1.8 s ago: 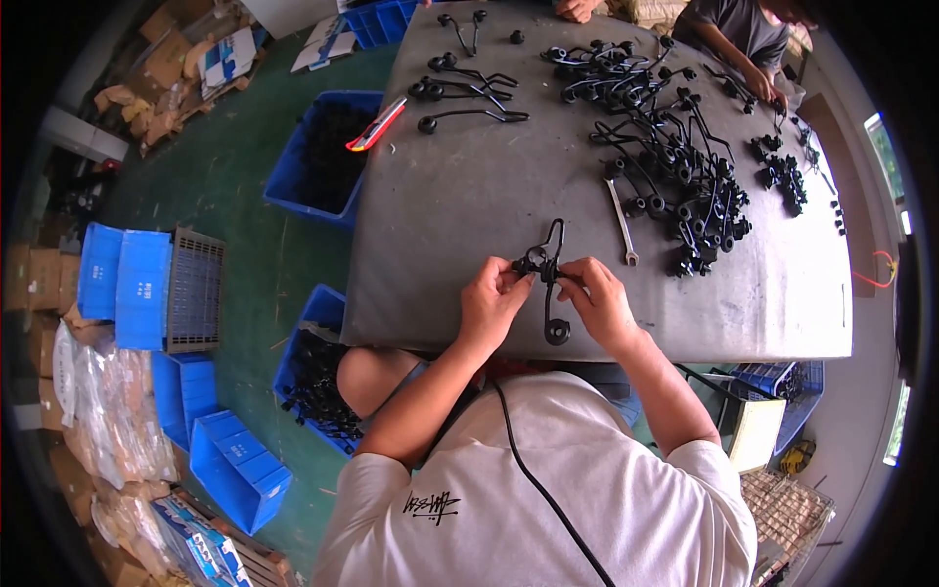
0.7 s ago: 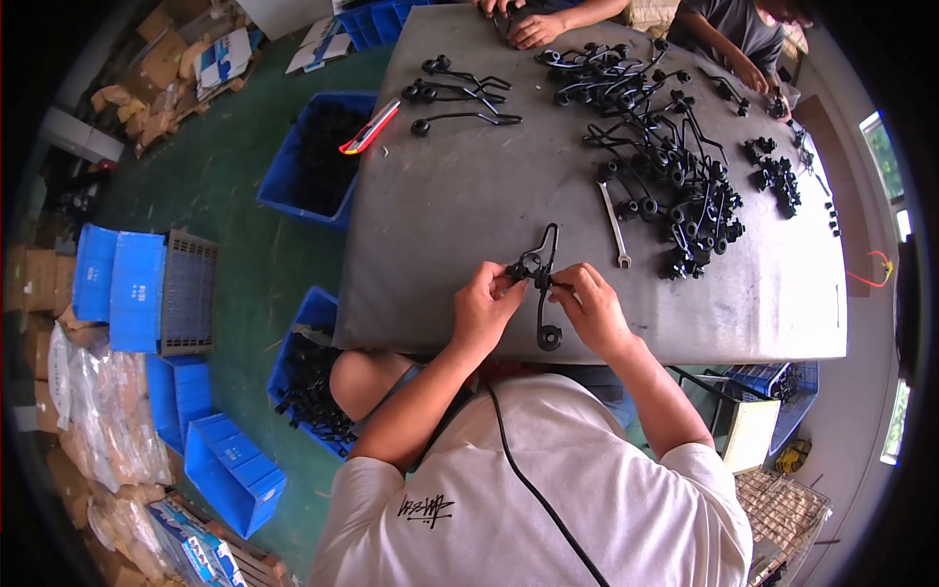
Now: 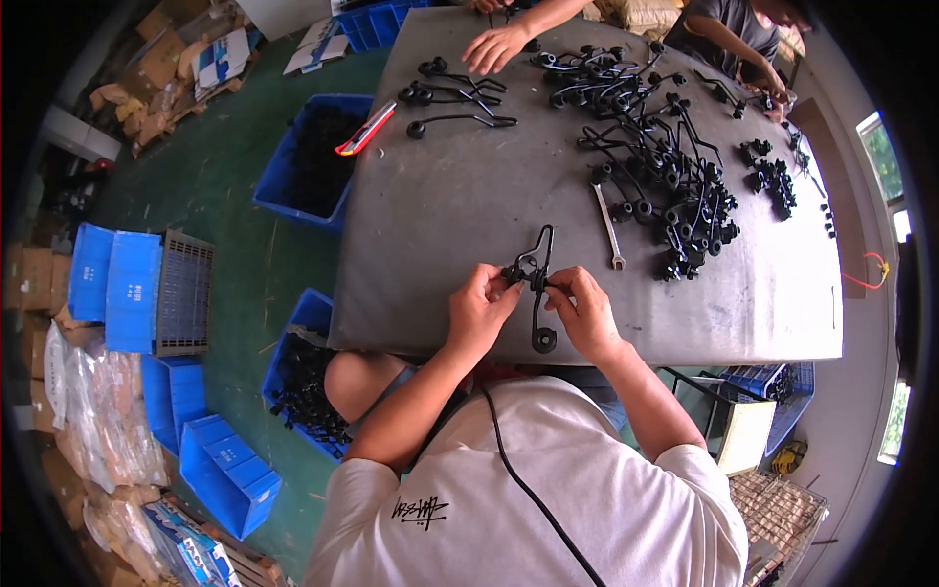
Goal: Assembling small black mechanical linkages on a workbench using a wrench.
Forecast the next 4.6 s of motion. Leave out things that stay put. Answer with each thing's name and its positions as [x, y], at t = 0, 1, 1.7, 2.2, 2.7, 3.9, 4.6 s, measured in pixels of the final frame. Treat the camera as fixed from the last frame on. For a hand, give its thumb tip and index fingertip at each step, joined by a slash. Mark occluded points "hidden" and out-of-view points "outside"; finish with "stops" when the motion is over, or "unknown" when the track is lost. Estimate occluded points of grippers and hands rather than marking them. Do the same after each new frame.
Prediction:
black wire linkage with rollers and clamp: [536, 277] [536, 279] [534, 278] [532, 276] [530, 274] [508, 249] [513, 249]
silver wrench: [607, 225] [607, 225] [607, 225] [607, 225] [607, 225] [587, 292] [586, 222]
small black nut: [547, 283] [548, 285] [546, 283] hidden hidden [527, 252] [532, 250]
left hand: [515, 284]/[504, 278] [518, 285]/[504, 279] [516, 286]/[503, 279] [516, 286]/[503, 278] [516, 288]/[499, 276] [497, 273]/[479, 250] [499, 273]/[485, 248]
right hand: [550, 292]/[555, 282] [553, 294]/[554, 283] [546, 279]/[556, 287] [546, 275]/[556, 291] [548, 266]/[546, 289] [570, 284]/[570, 276] [587, 215]/[581, 221]

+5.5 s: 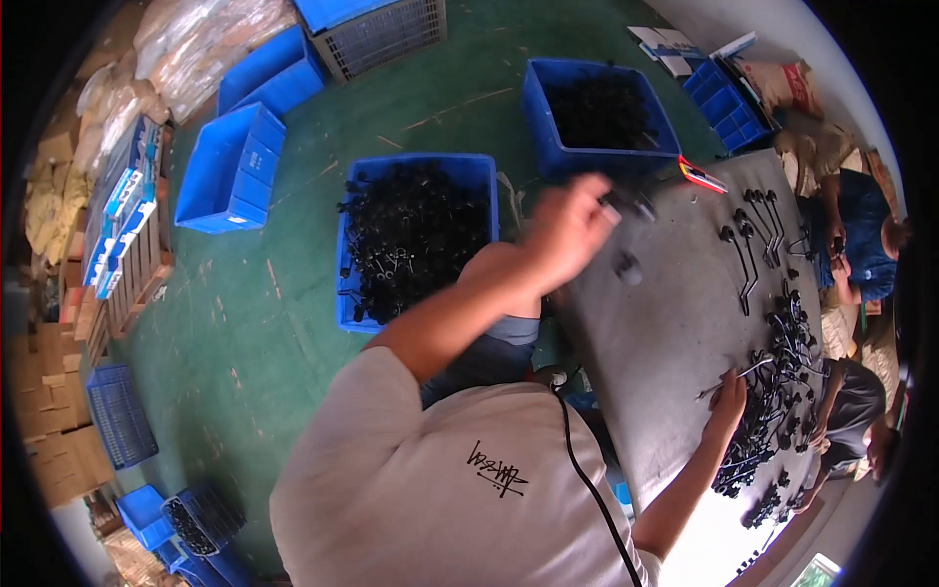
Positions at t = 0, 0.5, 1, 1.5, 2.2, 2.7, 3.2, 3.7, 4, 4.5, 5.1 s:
silver wrench: [737, 376] [708, 365] [702, 407] [706, 413] [711, 422] stops
black bent wire frame with two rollers: [745, 264] [745, 264] [745, 264] [735, 261] [664, 372] [672, 320] [661, 277] [674, 281] stops
black clamp with bolt: hidden hidden hidden hidden [721, 462] [693, 461] [692, 460] [693, 407] [691, 368] [685, 376] [680, 368]
left hand: [614, 216]/[605, 188] [464, 185]/[449, 163] [632, 269]/[644, 253] [640, 301]/[644, 285] [645, 365]/[678, 354] [666, 326]/[689, 310] [645, 305]/[670, 292] [668, 320]/[696, 311] [644, 358]/[684, 340] [672, 370]/[701, 360] [667, 365]/[691, 353]
right hand: [739, 372]/[725, 383] [697, 378]/[701, 388] [695, 422]/[701, 425] [715, 263]/[731, 254] [717, 455]/[729, 458] [675, 465]/[696, 468] [682, 468]/[705, 460] [698, 400]/[709, 393] [645, 379]/[657, 367] [694, 391]/[695, 392] [682, 385]/[679, 391]

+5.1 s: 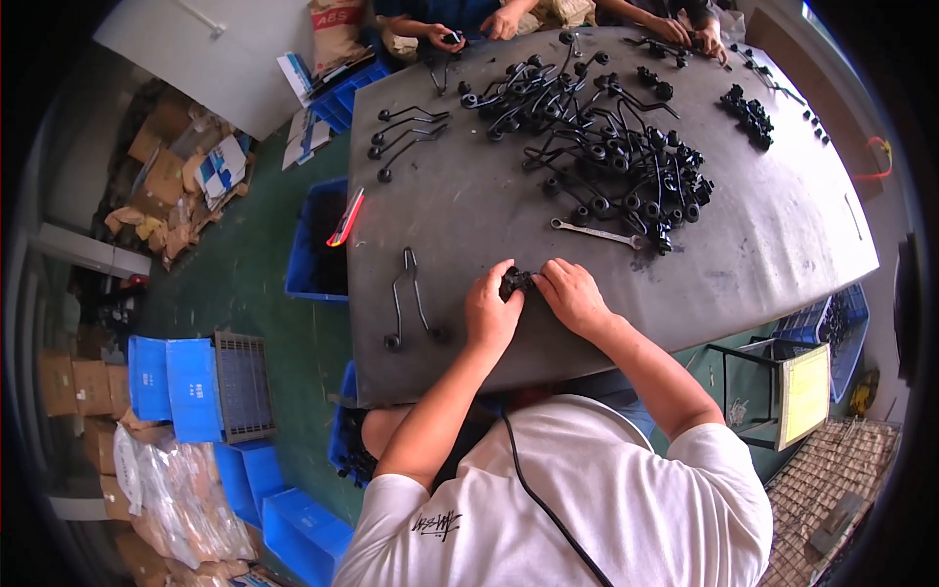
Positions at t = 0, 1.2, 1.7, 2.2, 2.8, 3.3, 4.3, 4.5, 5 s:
black bent wire frame with two rollers: [411, 301] [411, 301] [411, 301] [411, 301] [411, 301] [411, 301] [467, 305] stops
black clamp with bolt: [516, 280] [520, 282] [522, 279] [525, 275] [515, 277] [511, 277] [474, 292] [465, 297] [466, 295]
small black nut: hidden [539, 279] [539, 274] [551, 251] [553, 246] stops
left hand: [517, 289]/[507, 260] [518, 291]/[513, 261] [521, 289]/[518, 260] [521, 286]/[518, 258] [513, 287]/[505, 255] [405, 316]/[380, 294] [469, 314]/[452, 287] [465, 312]/[453, 290] [457, 308]/[445, 291]
right hand: [537, 279]/[548, 278] [546, 288]/[544, 274] [549, 282]/[547, 269] [549, 275]/[550, 259] [545, 277]/[544, 252] [530, 282]/[515, 257] [498, 286]/[477, 269] [490, 290]/[467, 274] [490, 289]/[472, 270]

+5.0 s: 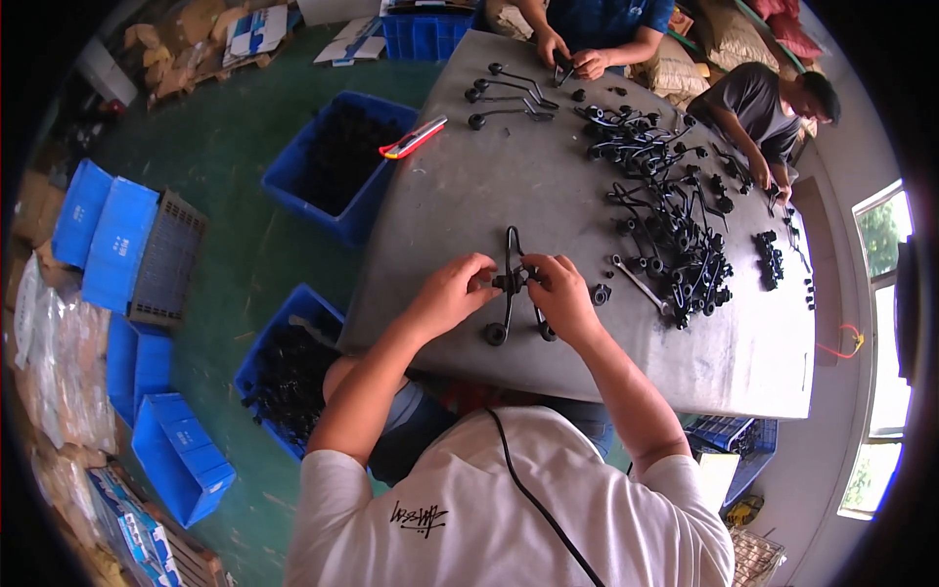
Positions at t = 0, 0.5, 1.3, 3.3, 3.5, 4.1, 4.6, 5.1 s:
black clamp with bolt: [512, 279] [518, 277] [508, 274] [512, 275] [513, 274] [507, 268] [504, 260] [516, 268]
black round clamp plate: [600, 293] [600, 293] [589, 291] [600, 292] [600, 292] [600, 292] [573, 293] [567, 282]
left hand: [495, 287]/[491, 264] [512, 294]/[514, 259] [509, 293]/[514, 259] [508, 292]/[511, 255] [511, 287]/[506, 241] [502, 291]/[481, 271] [501, 272]/[483, 274] [509, 278]/[499, 280]
right hand: [533, 284]/[525, 258] [529, 291]/[527, 258] [585, 295]/[592, 281] [519, 276]/[524, 272] [528, 270]/[524, 274] [571, 289]/[590, 274] [558, 301]/[558, 295] [551, 290]/[557, 271]

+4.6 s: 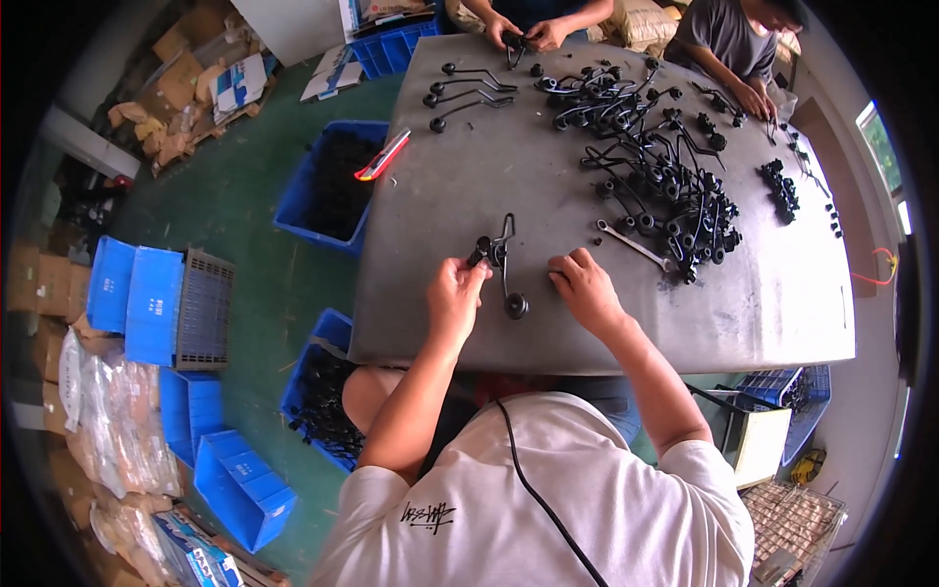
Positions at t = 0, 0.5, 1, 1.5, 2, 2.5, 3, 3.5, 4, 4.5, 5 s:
black bent wire frame with two rollers: [499, 264] [512, 269] [510, 272] [516, 273] [519, 276] stops
black clamp with bolt: [489, 251] [501, 257] [500, 261] [506, 261] [510, 263] stops
black round clamp plate: [556, 270] [537, 261] [508, 265] [516, 266] [517, 269] [517, 272] stops
small black nut: [597, 241] [597, 241] [597, 246] [596, 251] [526, 271] [525, 272] [526, 274] hidden hidden hidden hidden
left hand: [486, 264]/[472, 269] [494, 268]/[488, 272] [492, 269]/[488, 275] [498, 271]/[490, 274] [502, 274]/[492, 277] [503, 276]/[493, 278] stops
right hand: [552, 280]/[552, 275] [536, 271]/[538, 251] [574, 261]/[579, 239] [593, 257]/[598, 243] [531, 280]/[532, 266] [531, 282]/[532, 269] [533, 283]/[534, 273] [527, 275]/[538, 278] [530, 289]/[538, 279] [533, 280]/[542, 294] [537, 270]/[540, 289]

